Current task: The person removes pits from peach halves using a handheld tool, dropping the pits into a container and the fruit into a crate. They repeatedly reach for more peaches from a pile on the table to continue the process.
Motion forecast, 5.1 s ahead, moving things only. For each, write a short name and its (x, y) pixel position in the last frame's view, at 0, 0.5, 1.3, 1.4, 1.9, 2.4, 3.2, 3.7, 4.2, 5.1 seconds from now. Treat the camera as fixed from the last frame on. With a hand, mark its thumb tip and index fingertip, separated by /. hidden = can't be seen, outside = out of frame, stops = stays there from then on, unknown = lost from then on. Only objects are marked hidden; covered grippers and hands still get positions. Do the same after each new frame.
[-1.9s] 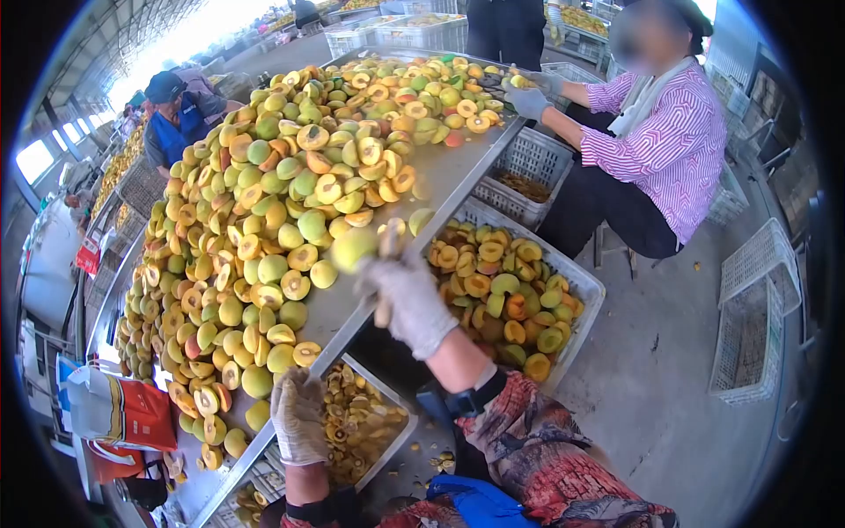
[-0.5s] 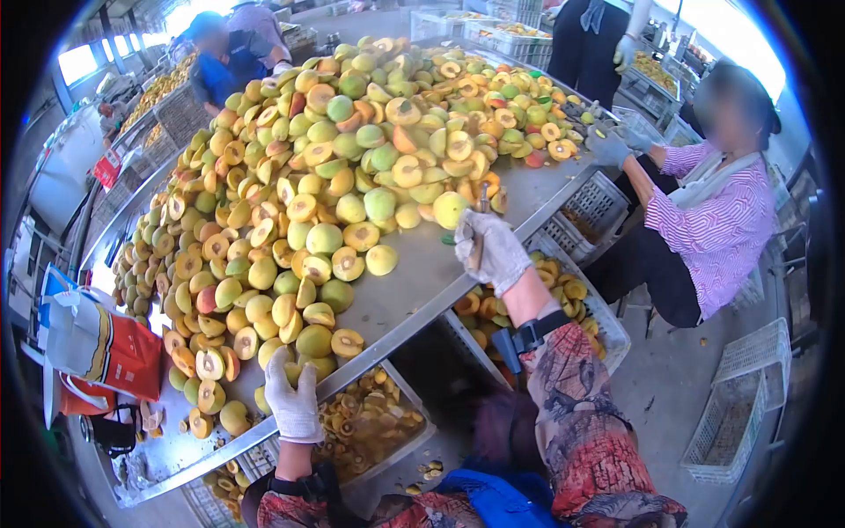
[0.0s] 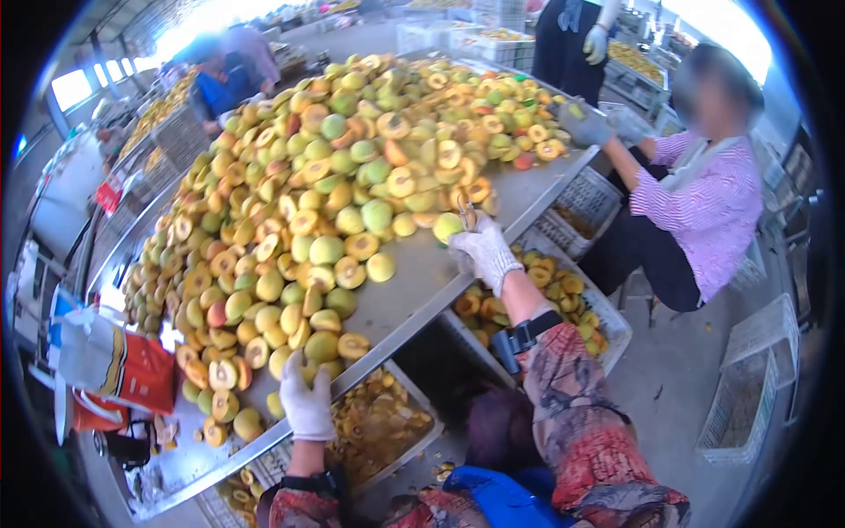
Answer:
metal pitting tool with wooden handle: (467, 219) (342, 272) (516, 216) (536, 218) (565, 228) (561, 228) (311, 365) (285, 436) (302, 443) (317, 454)
yellow-green peach half: (448, 227) (472, 207) (511, 175) (533, 178) (564, 190) (560, 191) (359, 311) stops
yellow peach half: (309, 374) (311, 374) (310, 374) (309, 374) (315, 378) (306, 373) (250, 406) (268, 435) (282, 445) (302, 448)
left hand: (322, 370)/(299, 354) (326, 373)/(300, 356) (323, 375)/(303, 357) (322, 374)/(302, 356) (336, 374)/(309, 356) (320, 372)/(300, 355) (215, 395)/(241, 378) (246, 419)/(256, 411) (264, 431)/(271, 424) (288, 436)/(299, 433)
right hand: (451, 237)/(455, 227) (352, 286)/(343, 268) (519, 189)/(516, 192) (542, 189)/(540, 192) (571, 200)/(575, 200) (569, 200)/(568, 202) (306, 389)/(301, 382) (291, 458)/(286, 436) (311, 462)/(301, 447) (324, 470)/(320, 454)

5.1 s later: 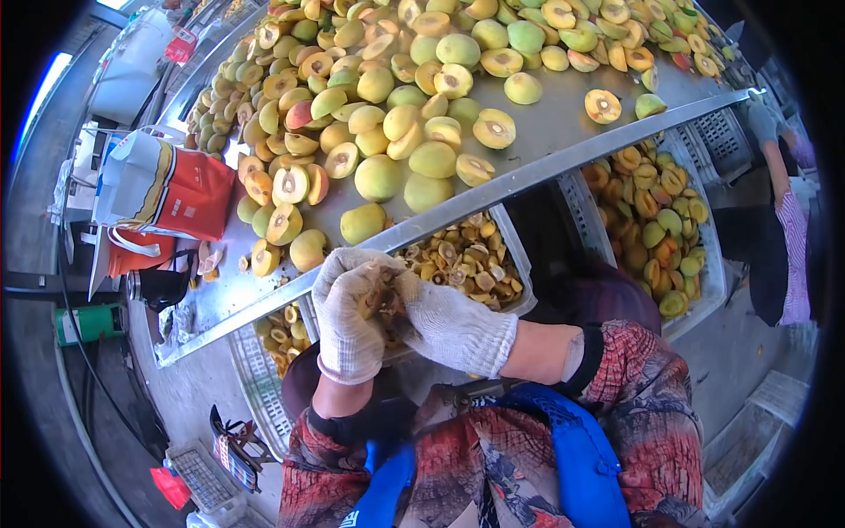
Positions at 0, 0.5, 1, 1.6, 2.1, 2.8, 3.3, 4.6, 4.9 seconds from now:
metal pitting tool with wooden handle: (393, 302) (391, 297) (394, 309) (401, 295) (406, 291) (430, 282) (402, 294) (390, 285) (394, 293)
yellow peach half: (379, 290) (377, 275) (385, 292) (388, 273) (391, 270) (306, 272) hidden hidden hidden
golden yellow peach half: (309, 249) (309, 249) (309, 249) (309, 249) (309, 249) (309, 249) (314, 242) (371, 271) (377, 278)
left hand: (363, 269)/(381, 266) (361, 256)/(366, 249) (395, 256)/(395, 263) (426, 251)/(417, 254) (420, 241)/(415, 248) (283, 238)/(298, 239) (326, 248)/(301, 237) (335, 257)/(351, 234) (349, 256)/(366, 240)
right hand: (396, 328)/(396, 303) (391, 326)/(392, 303) (389, 342)/(397, 324) (394, 330)/(395, 332) (397, 336)/(395, 333) (446, 291)/(449, 279) (412, 315)/(416, 288) (400, 317)/(385, 283) (401, 323)/(387, 291)

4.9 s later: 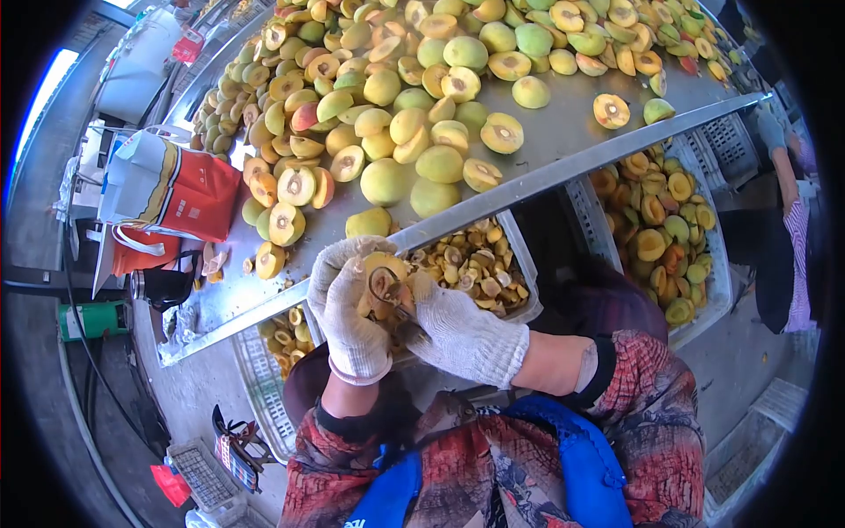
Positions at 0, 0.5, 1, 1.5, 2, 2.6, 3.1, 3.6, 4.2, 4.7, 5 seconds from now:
metal pitting tool with wooden handle: (399, 300) (404, 320) (407, 327) (406, 332) (406, 317) (415, 329) (406, 337) (415, 340) (408, 352) (409, 339) (414, 323)
golden yellow peach half: (382, 284) (391, 292) (395, 295) (383, 302) (379, 288) (390, 293) (403, 306) (403, 296) (394, 308) (393, 313) (401, 299)
left hand: (353, 263)/(370, 246) (369, 284)/(379, 264) (384, 284)/(391, 274) (396, 296)/(393, 279) (387, 275)/(391, 261) (412, 289)/(407, 272) (411, 288)/(409, 269) (431, 307)/(431, 286) (428, 322)/(434, 297) (365, 304)/(415, 284) (370, 267)/(411, 267)
right hand: (405, 330)/(392, 298) (402, 347)/(394, 320) (404, 359)/(397, 327) (401, 363)/(398, 342) (401, 349)/(406, 331) (403, 363)/(408, 361) (402, 366)/(404, 367) (407, 376)/(416, 373) (414, 389)/(412, 388) (399, 377)/(413, 365) (421, 346)/(432, 322)

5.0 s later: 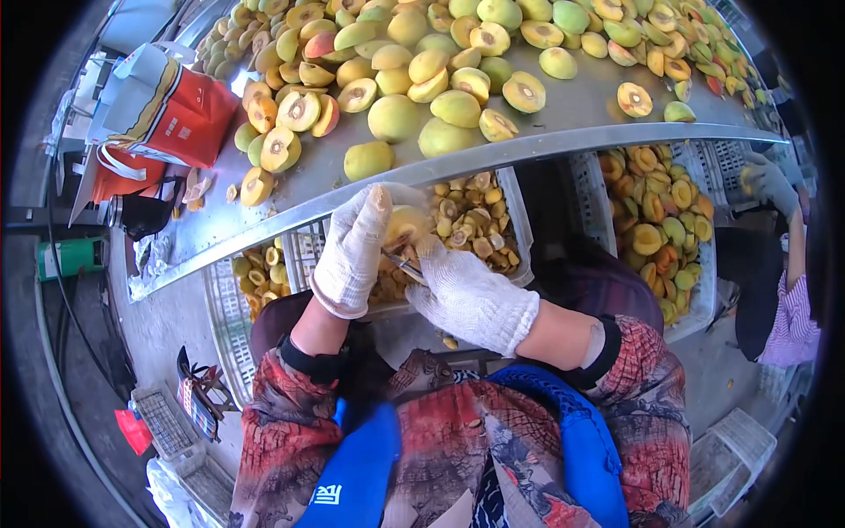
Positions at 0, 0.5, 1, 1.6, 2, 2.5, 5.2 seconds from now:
metal pitting tool with wooden handle: (408, 265) (413, 227) (429, 233) (428, 218) (439, 206) (423, 195) hidden
golden yellow peach half: (404, 230) (361, 240) (231, 262) hidden hidden hidden hidden
greenish-yellow peach half: (368, 160) (368, 160) (368, 160) (374, 149) (336, 145) (353, 192) hidden
left hand: (377, 188)/(416, 201) (333, 179)/(383, 201) (205, 232)/(229, 226) (392, 160)/(365, 140) (321, 129)/(338, 122) (305, 163)/(354, 137) unknown
right hand: (413, 291)/(426, 268) (442, 234)/(431, 209) (446, 240)/(462, 226) (455, 218)/(462, 212) (451, 214)/(472, 205) (401, 237)/(412, 210) unknown

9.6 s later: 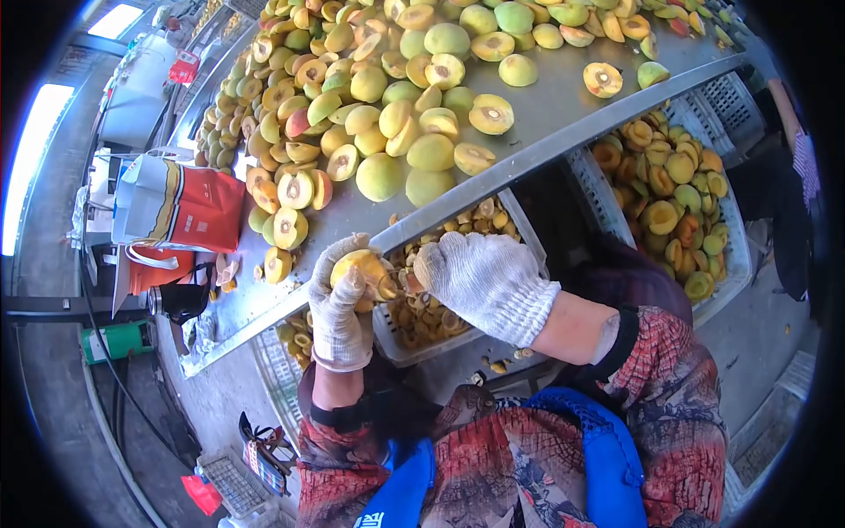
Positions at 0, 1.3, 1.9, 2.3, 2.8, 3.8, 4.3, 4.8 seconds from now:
metal pitting tool with wooden handle: (408, 279) (414, 277) (416, 276) (419, 265) (404, 296) (411, 328) (415, 334) (419, 346)
greenish-yellow peach half: (362, 276) (372, 296) (375, 286) (371, 278) (361, 295) (384, 303) (394, 301) (403, 304)
left hand: (357, 273)/(361, 240) (358, 295)/(371, 264) (389, 288)/(377, 256) (363, 267)/(368, 246) (307, 276)/(356, 254) (358, 288)/(379, 278) (371, 283)/(389, 277) (387, 295)/(390, 283)
right hand: (441, 274)/(443, 264) (444, 287)/(440, 267) (439, 285)/(439, 273) (447, 269)/(452, 257) (418, 320)/(413, 295) (413, 352)/(411, 326) (418, 369)/(426, 340) (415, 379)/(417, 345)

